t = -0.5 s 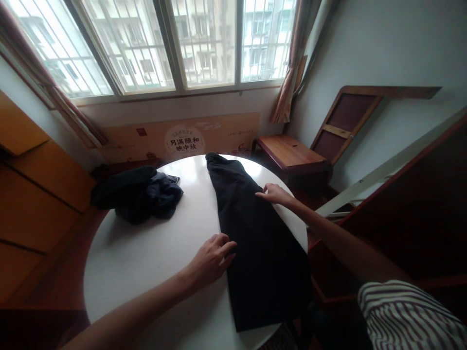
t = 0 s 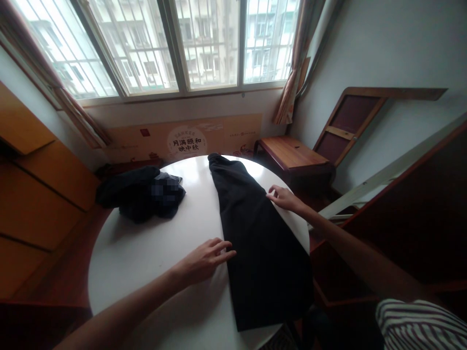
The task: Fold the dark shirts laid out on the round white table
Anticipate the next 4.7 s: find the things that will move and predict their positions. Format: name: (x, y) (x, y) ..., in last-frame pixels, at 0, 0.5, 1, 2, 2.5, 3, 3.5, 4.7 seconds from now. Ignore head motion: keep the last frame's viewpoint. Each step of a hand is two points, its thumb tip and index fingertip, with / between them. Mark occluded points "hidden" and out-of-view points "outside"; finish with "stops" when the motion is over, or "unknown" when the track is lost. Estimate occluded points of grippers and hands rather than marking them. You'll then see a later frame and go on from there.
plain black garment: (257, 233) (257, 234) (254, 229) (250, 211) (253, 228) (254, 233) (241, 246) (235, 196)
left hand: (217, 258)/(236, 255) (232, 268)/(240, 271) (208, 192)/(210, 191) (211, 165)/(210, 165) (219, 264)/(233, 266) (233, 290)/(242, 289) (197, 318)/(212, 318) (207, 163)/(208, 173)
right hand: (267, 195)/(269, 196) (270, 198)/(272, 203) (249, 287)/(256, 289) (229, 233)/(233, 235) (325, 270)/(288, 254) (319, 283)/(290, 271) (330, 324)/(305, 320) (249, 156)/(250, 166)

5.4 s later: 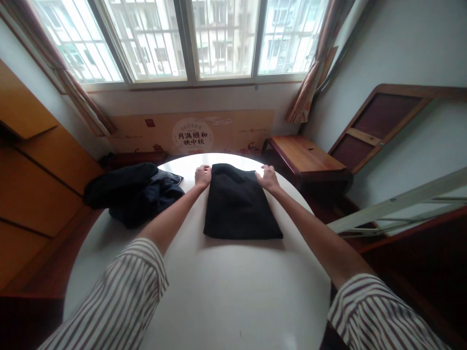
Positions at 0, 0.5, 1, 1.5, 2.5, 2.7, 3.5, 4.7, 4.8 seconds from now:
plain black garment: (239, 202) (237, 203) (237, 225) (236, 227) (236, 258) (225, 230) stops
left hand: (212, 168)/(213, 168) (206, 231)/(217, 229) (199, 224)/(200, 220) (220, 215)/(218, 213) (192, 227)/(187, 205) (201, 213)/(192, 204) (221, 272)/(226, 236) (200, 210)/(197, 209) (204, 216)/(201, 212)
right hand: (251, 175)/(252, 168) (270, 233)/(254, 228) (265, 222)/(266, 216) (253, 213)/(255, 214) (270, 216)/(279, 194) (246, 213)/(252, 198) (231, 227)/(228, 211) (244, 211)/(245, 205) (242, 218)/(244, 210)

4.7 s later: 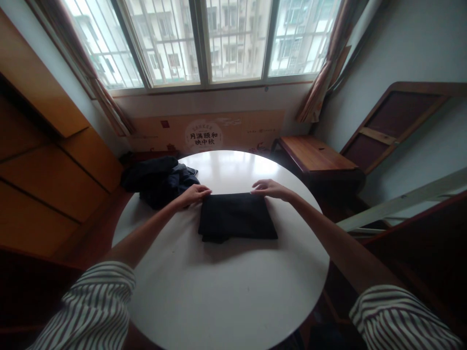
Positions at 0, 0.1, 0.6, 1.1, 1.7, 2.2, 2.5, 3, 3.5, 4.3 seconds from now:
plain black garment: (236, 216) (236, 216) (235, 169) (234, 228) (234, 225) (232, 225) (235, 225) (234, 229) (230, 226) (224, 237)
left hand: (214, 196)/(211, 197) (217, 201)/(214, 199) (209, 179)/(211, 170) (208, 231)/(211, 227) (207, 203)/(203, 207) (225, 215)/(229, 205) (218, 208)/(217, 200) (219, 225)/(219, 213) (202, 249)/(217, 239) (213, 191)/(208, 197)
right hand: (252, 197)/(254, 195) (251, 204)/(252, 198) (264, 178)/(255, 170) (273, 229)/(258, 223) (254, 202)/(258, 202) (230, 219)/(228, 207) (251, 205)/(249, 196) (265, 243)/(270, 244) (266, 237)/(250, 226) (250, 242)/(254, 231)

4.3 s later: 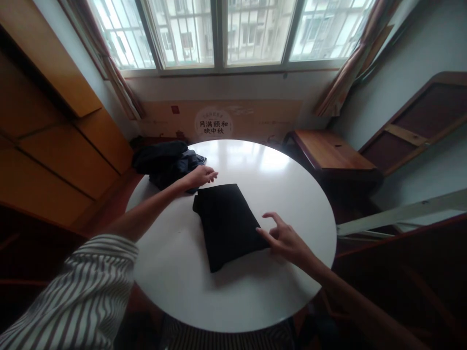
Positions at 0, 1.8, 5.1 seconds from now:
plain black garment: (228, 224) (296, 187) (295, 181)
black polo shirt with white-striped sleeves: (158, 157) (158, 157) (232, 200)
left hand: (221, 179)/(215, 184) (281, 181)/(275, 171) (194, 168)/(195, 167)
right hand: (254, 231)/(258, 221) (293, 167)/(297, 160) unknown

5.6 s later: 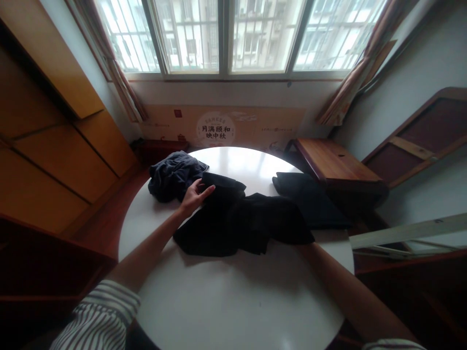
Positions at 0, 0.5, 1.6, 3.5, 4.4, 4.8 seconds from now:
black polo shirt with white-striped sleeves: (237, 219) (227, 227) (257, 267) (228, 245) (228, 252) (226, 251)
left hand: (215, 188)/(212, 183) (210, 189)/(213, 185) (139, 177)/(151, 163) unknown

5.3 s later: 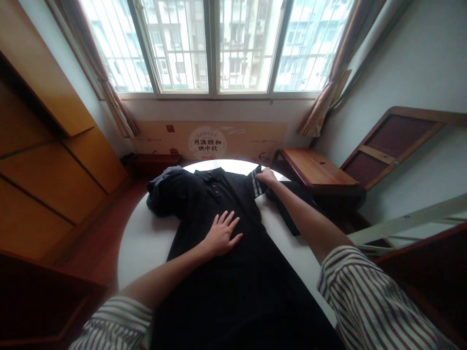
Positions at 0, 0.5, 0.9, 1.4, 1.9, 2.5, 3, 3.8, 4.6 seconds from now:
black polo shirt with white-striped sleeves: (226, 259) (229, 259) (228, 250) (229, 243) (234, 249) (235, 244) (236, 234) (239, 247) (242, 249)

